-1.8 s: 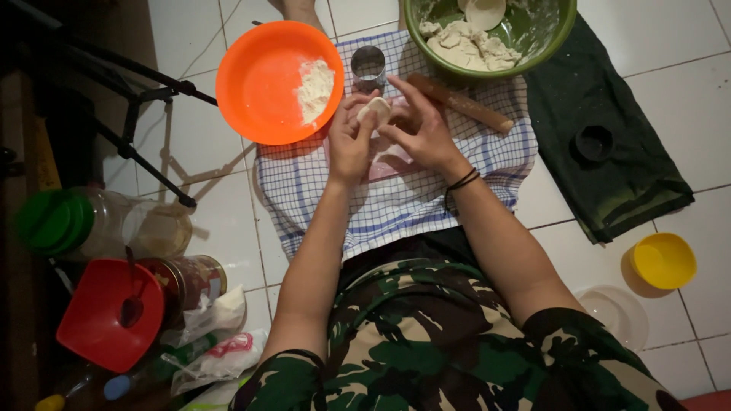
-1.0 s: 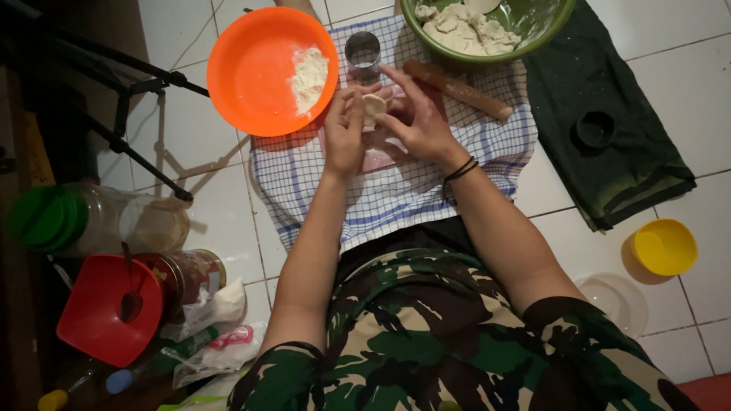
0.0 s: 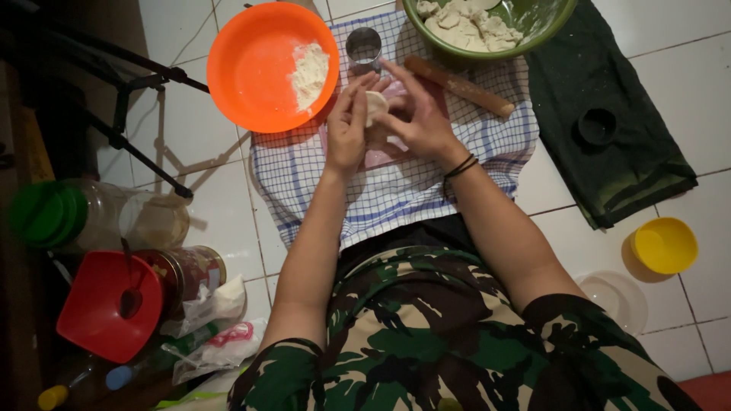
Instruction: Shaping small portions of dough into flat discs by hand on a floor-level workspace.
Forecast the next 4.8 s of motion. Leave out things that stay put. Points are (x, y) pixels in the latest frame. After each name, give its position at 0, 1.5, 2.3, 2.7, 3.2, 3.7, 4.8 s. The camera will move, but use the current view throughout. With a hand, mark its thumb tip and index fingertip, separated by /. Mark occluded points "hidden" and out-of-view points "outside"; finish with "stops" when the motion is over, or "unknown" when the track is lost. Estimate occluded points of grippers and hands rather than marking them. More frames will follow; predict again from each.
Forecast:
small white dough disc: (375, 107) (372, 100) (378, 104) (372, 92) (380, 102) (383, 106) (376, 104)
left hand: (363, 95)/(375, 75) (364, 97)/(360, 77) (373, 100)/(381, 82) (362, 99)/(364, 77) (373, 101)/(378, 81) (373, 101)/(384, 90) (372, 101)/(375, 83)
right hand: (377, 124)/(382, 59) (379, 109)/(388, 54) (374, 129)/(382, 59) (381, 111)/(396, 51) (376, 124)/(376, 72) (378, 128)/(372, 72) (382, 108)/(397, 53)

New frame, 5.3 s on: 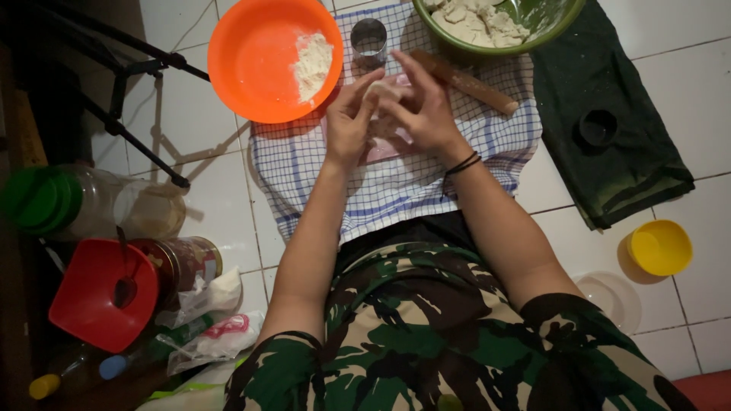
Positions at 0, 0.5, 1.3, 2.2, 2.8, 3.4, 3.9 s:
left hand: (377, 94)/(379, 71) (376, 92)/(378, 67) (382, 98)/(380, 86) (364, 85)/(369, 76) (359, 86)/(368, 78) (371, 92)/(375, 91) (378, 92)/(380, 91)
right hand: (380, 107)/(393, 48) (381, 113)/(392, 50) (390, 101)/(390, 72) (377, 125)/(374, 74) (386, 101)/(385, 71) (381, 115)/(380, 85) (382, 115)/(381, 87)

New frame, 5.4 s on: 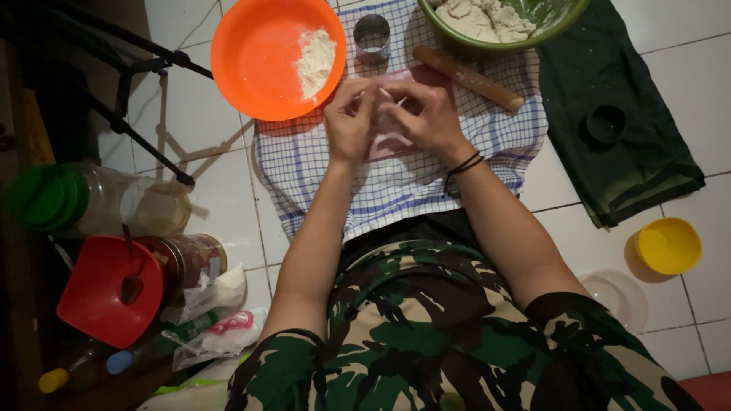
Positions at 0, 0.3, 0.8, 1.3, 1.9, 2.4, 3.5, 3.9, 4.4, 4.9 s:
small white dough disc: (385, 97) (382, 94) (377, 101) (394, 78) (389, 87) (388, 94) (381, 88) (373, 89) (381, 86) (392, 89)
left hand: (377, 90)/(381, 88) (373, 88)/(378, 85) (365, 83)/(373, 84) (394, 101)/(379, 63) (384, 95)/(369, 65) (390, 96)/(382, 85) (391, 92)/(378, 73) (380, 88)/(371, 77) (383, 85)/(378, 76) (381, 86)/(384, 84)
right hand: (385, 111)/(381, 89) (390, 104)/(394, 71) (379, 125)/(373, 83) (403, 85)/(401, 67) (394, 99)/(391, 81) (398, 87)/(402, 85) (390, 88)/(393, 81) (380, 98)/(383, 88) (383, 87)/(387, 79) (387, 94)/(390, 88)

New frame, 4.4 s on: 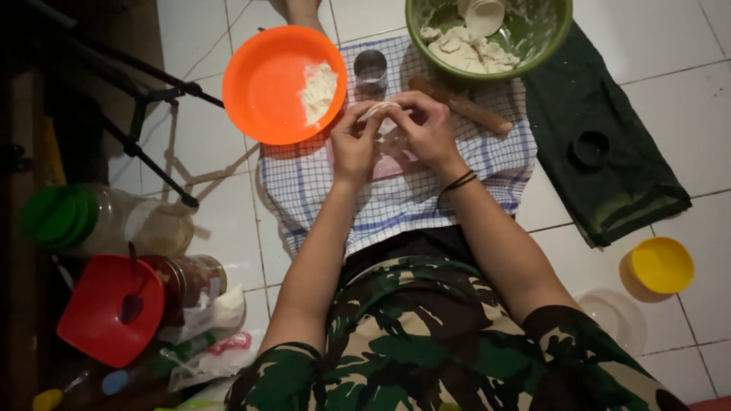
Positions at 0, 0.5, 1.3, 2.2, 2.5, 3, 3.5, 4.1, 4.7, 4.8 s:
left hand: (383, 109)/(378, 100) (381, 110)/(383, 108) (379, 110)/(383, 103) (380, 110)/(376, 96) (384, 115)/(391, 104) (388, 117)/(391, 105) (379, 115)/(374, 88) (385, 114)/(381, 102) (389, 116)/(386, 117) (388, 114)/(385, 111)
right hand: (383, 110)/(387, 103) (386, 116)/(389, 111) (374, 128)/(376, 91) (381, 130)/(392, 73) (385, 137)/(384, 85) (387, 139)/(384, 82) (386, 128)/(383, 93) (394, 107)/(389, 92) (397, 110)/(395, 110) (397, 110)/(393, 108)

